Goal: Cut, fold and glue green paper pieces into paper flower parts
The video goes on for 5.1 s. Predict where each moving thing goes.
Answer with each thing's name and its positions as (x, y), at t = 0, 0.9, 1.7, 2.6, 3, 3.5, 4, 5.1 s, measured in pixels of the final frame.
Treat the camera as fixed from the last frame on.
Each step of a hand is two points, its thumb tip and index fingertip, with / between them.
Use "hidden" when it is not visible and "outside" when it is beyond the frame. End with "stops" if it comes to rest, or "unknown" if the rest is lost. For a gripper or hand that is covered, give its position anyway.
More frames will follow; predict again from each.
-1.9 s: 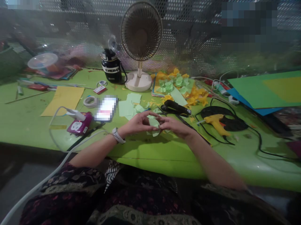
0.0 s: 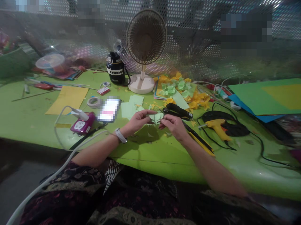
right hand: (159, 120)/(160, 124) (158, 121)/(160, 125) (160, 121)/(157, 117) (155, 125)/(152, 116) (155, 124)/(151, 111) (160, 116)/(160, 115) stops

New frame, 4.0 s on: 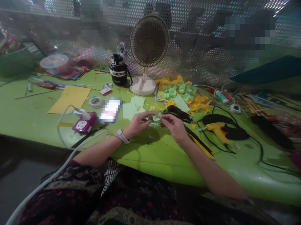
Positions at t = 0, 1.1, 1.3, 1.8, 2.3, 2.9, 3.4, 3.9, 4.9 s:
left hand: (153, 120)/(158, 114) (153, 116)/(153, 115) (154, 117)/(154, 116) (152, 115)/(155, 111) (155, 122)/(159, 115) (156, 125)/(159, 119) (158, 123)/(159, 120) (156, 122)/(157, 120) (154, 119)/(155, 118)
right hand: (160, 119)/(159, 118) (162, 119)/(161, 118) (161, 120)/(159, 117) (161, 120)/(159, 119) (162, 121)/(160, 121) (162, 124)/(161, 125) (162, 122)/(160, 119) (163, 121)/(157, 118) (149, 132)/(155, 111)

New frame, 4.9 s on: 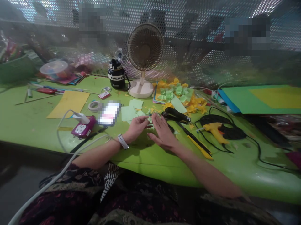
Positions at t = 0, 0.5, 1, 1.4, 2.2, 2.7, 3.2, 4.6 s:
folded light green paper flower piece: (150, 120) (150, 122) (154, 123) (157, 120) (157, 119) (154, 121) (155, 121) (155, 123)
right hand: (148, 134)/(153, 113) (150, 133)/(149, 117) (158, 125)/(154, 118) (158, 122)/(158, 121) (155, 122)/(155, 122) (160, 121)/(161, 117) (160, 121)/(159, 119) (159, 124)/(155, 121)

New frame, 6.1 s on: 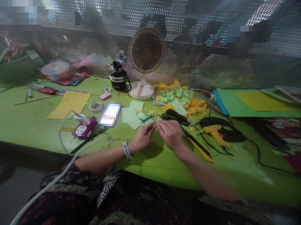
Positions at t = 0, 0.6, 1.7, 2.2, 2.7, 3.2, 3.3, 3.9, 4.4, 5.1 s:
folded light green paper flower piece: (154, 125) hidden (153, 122) (154, 123) (153, 118) (153, 118) stops
left hand: (155, 128)/(160, 126) (157, 130)/(160, 120) (152, 125)/(156, 118) (150, 125)/(154, 122) (153, 123)/(150, 126) (154, 123)/(151, 126) (154, 123)/(151, 126) (154, 125)/(153, 119) (153, 126)/(154, 126) (152, 124)/(154, 124)
right hand: (156, 125)/(155, 123) (147, 136)/(150, 119) (156, 126)/(155, 113) (159, 125)/(155, 124) (162, 121)/(162, 119) (158, 126)/(156, 122) (158, 126)/(156, 123) (160, 124)/(156, 125) (158, 125)/(156, 124) (158, 127)/(153, 116)

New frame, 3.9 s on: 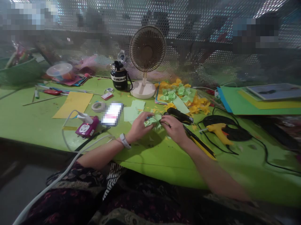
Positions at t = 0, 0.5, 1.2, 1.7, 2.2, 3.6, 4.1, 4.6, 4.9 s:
left hand: (156, 124)/(154, 118) (155, 125)/(156, 125) (154, 123)/(155, 123) (154, 122)/(155, 122) (156, 122)/(155, 124) (156, 123)/(153, 124) (155, 121)/(154, 123) (156, 124)/(157, 123) (155, 124)/(157, 122)
right hand: (161, 123)/(158, 123) (159, 124)/(158, 123) (160, 126)/(155, 115) (160, 125)/(156, 122) (157, 125)/(154, 125) (159, 122)/(159, 125) (160, 121)/(159, 124) (158, 124)/(159, 122) (160, 125)/(160, 125)

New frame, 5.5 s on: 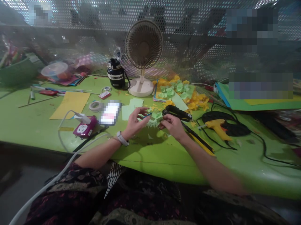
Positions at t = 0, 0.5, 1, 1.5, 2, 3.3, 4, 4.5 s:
folded light green paper flower piece: (157, 117) (156, 118) (154, 118) (153, 121) (151, 123) (151, 123) hidden hidden
left hand: (150, 117)/(150, 110) (152, 120)/(150, 125) (150, 119)/(147, 124) (150, 123)/(148, 126) (145, 116)/(146, 116) (161, 145)/(163, 147) (157, 127)/(160, 126) (155, 124)/(157, 122)
right hand: (160, 122)/(160, 122) (159, 124)/(159, 124) (166, 117)/(165, 116) (175, 110)/(175, 111) (214, 96)/(214, 94) (163, 122)/(165, 121) (164, 124)/(165, 122) (166, 122)/(166, 122)

